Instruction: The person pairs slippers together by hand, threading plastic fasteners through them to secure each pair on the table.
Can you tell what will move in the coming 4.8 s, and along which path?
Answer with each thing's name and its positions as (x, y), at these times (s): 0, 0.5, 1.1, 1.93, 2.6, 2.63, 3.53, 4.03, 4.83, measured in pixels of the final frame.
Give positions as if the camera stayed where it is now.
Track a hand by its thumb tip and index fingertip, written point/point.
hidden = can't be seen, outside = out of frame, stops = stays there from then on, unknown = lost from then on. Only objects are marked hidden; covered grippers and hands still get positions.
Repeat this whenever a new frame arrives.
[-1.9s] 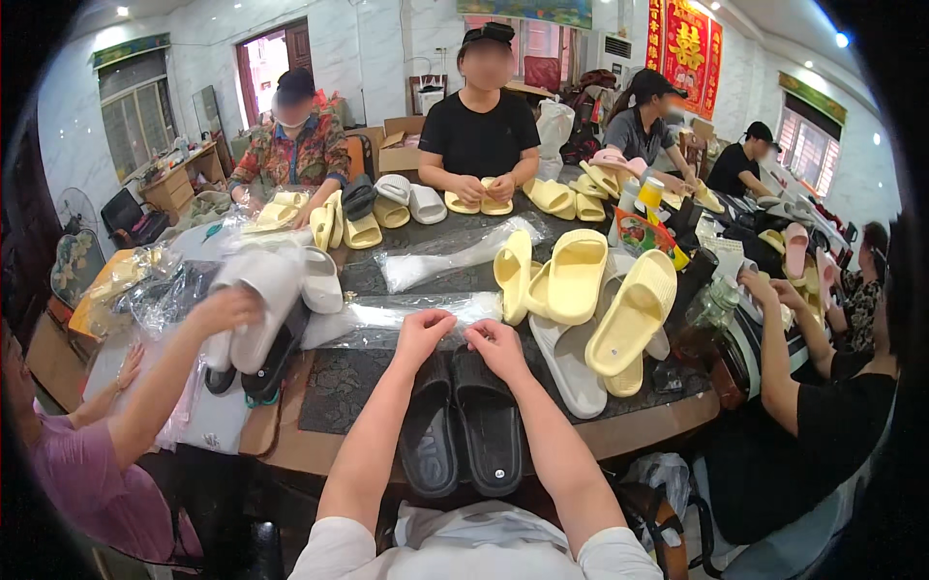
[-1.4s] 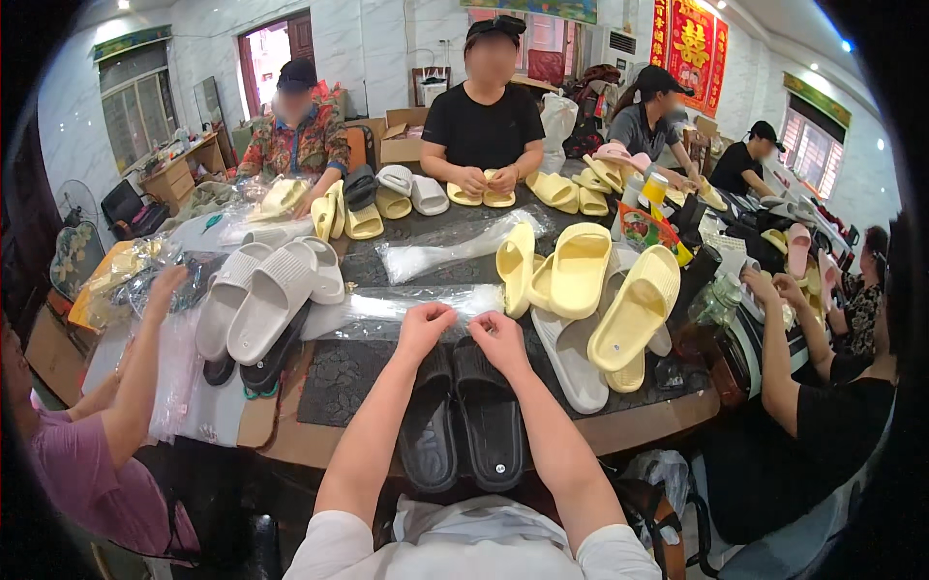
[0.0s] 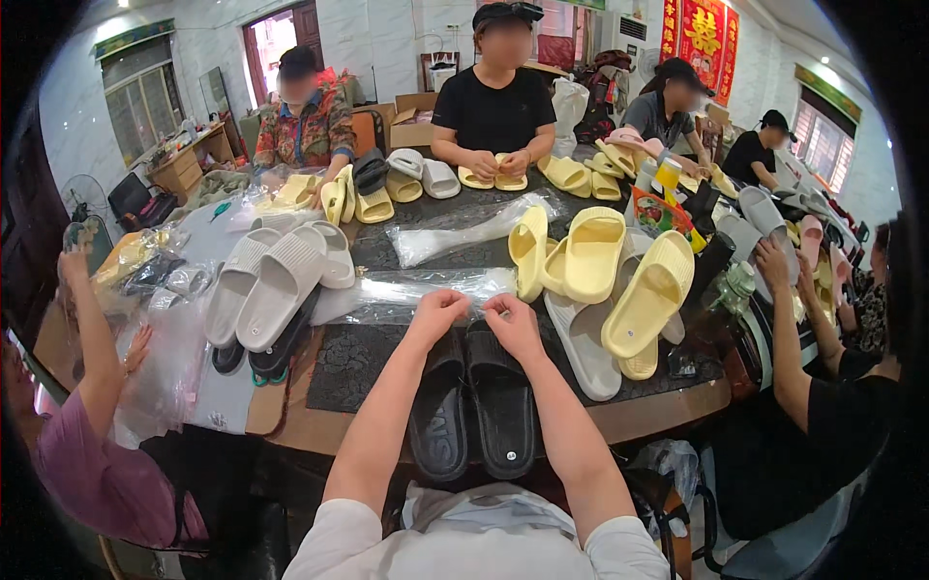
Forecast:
left hand: (468, 302)/(469, 307) (468, 300)/(468, 303) (474, 309)/(473, 314) (467, 297)/(466, 298) (467, 297)/(467, 297) (467, 299)/(467, 299) (471, 300)/(470, 259) outside/(599, 545) outside/(589, 507)

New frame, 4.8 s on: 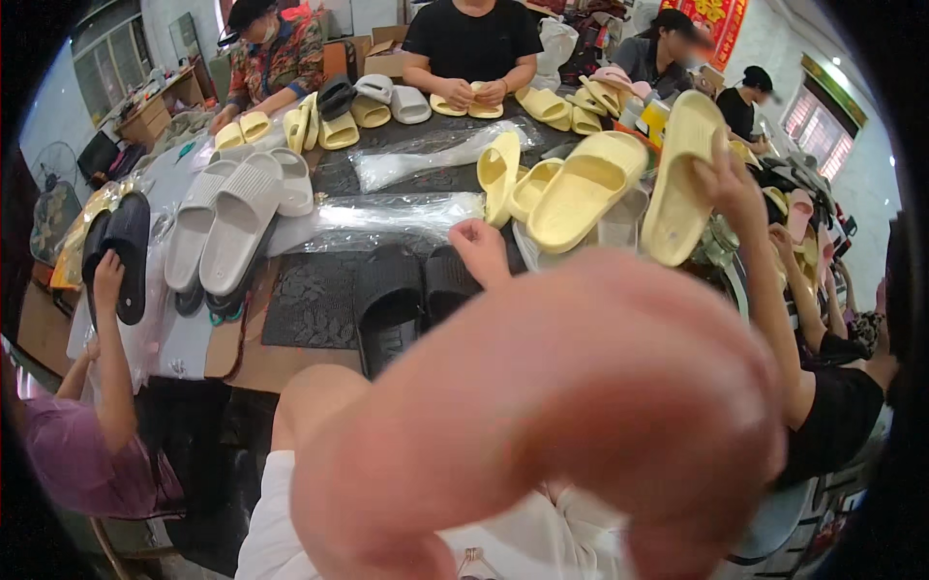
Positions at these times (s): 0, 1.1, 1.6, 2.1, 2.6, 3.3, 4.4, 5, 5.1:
pair of black slippers: (414, 297) (414, 297) (414, 297) (414, 297) (414, 297) (374, 336) (595, 174) (571, 204) (575, 205)
thin clear plastic fasteners: hidden (441, 233) (445, 233) (438, 238) (465, 232) (419, 306) hidden hidden hidden
left hand: outside/(532, 496) (427, 234)/(416, 231) (429, 237)/(430, 238) (427, 239)/(428, 237) (412, 221)/(416, 223) (409, 221)/(419, 225) (392, 217)/(397, 219) (350, 193)/(347, 182) (333, 189)/(329, 175)
right hand: (452, 233)/(455, 234) (456, 232)/(458, 233) (456, 232)/(458, 229) (449, 239)/(453, 236) (461, 235)/(470, 232) (416, 315)/(443, 323) (602, 169)/(626, 171) (530, 225)/(544, 208) (535, 225)/(550, 209)

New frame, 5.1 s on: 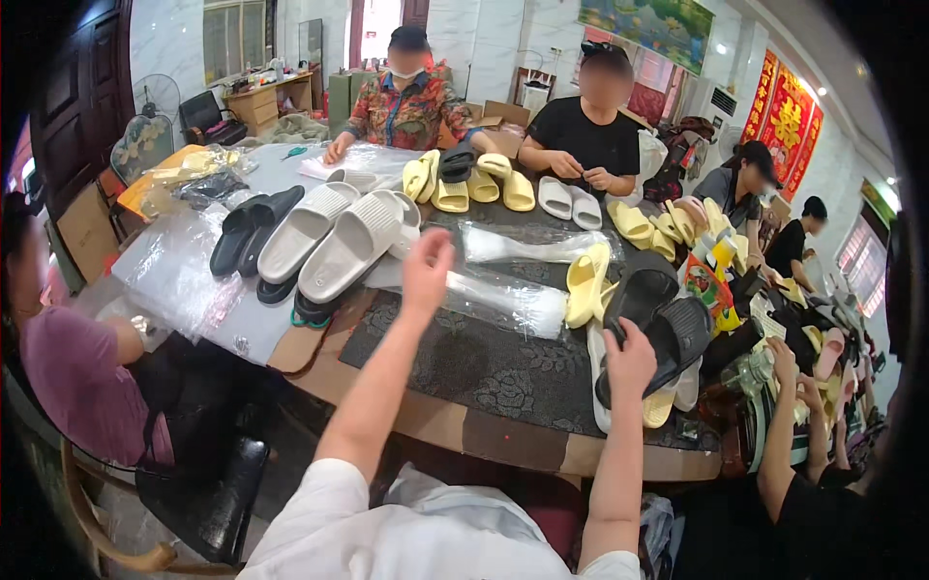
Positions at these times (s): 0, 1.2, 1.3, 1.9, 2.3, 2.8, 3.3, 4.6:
pair of black slippers: (653, 322) (673, 336) stops
light grey slipper with size sticker: (350, 245) (496, 379) (521, 403) (529, 405) (520, 409) stops
light grey slipper: (303, 232) (419, 355) (438, 388) (463, 400) stops
left hand: (451, 251)/(450, 237) (470, 374)/(460, 349) (492, 416)/(480, 379) (492, 322)/(487, 310) (501, 323)/(497, 322) (500, 310)/(497, 307) (509, 318)/(508, 318) (504, 322)/(501, 323)
right hand: (611, 331)/(625, 320) (521, 392)/(568, 354) (553, 391)/(584, 361) (562, 401)/(571, 388) (570, 348)/(576, 340) (515, 323)/(516, 322) (529, 320)/(531, 317) (538, 319)/(537, 320)

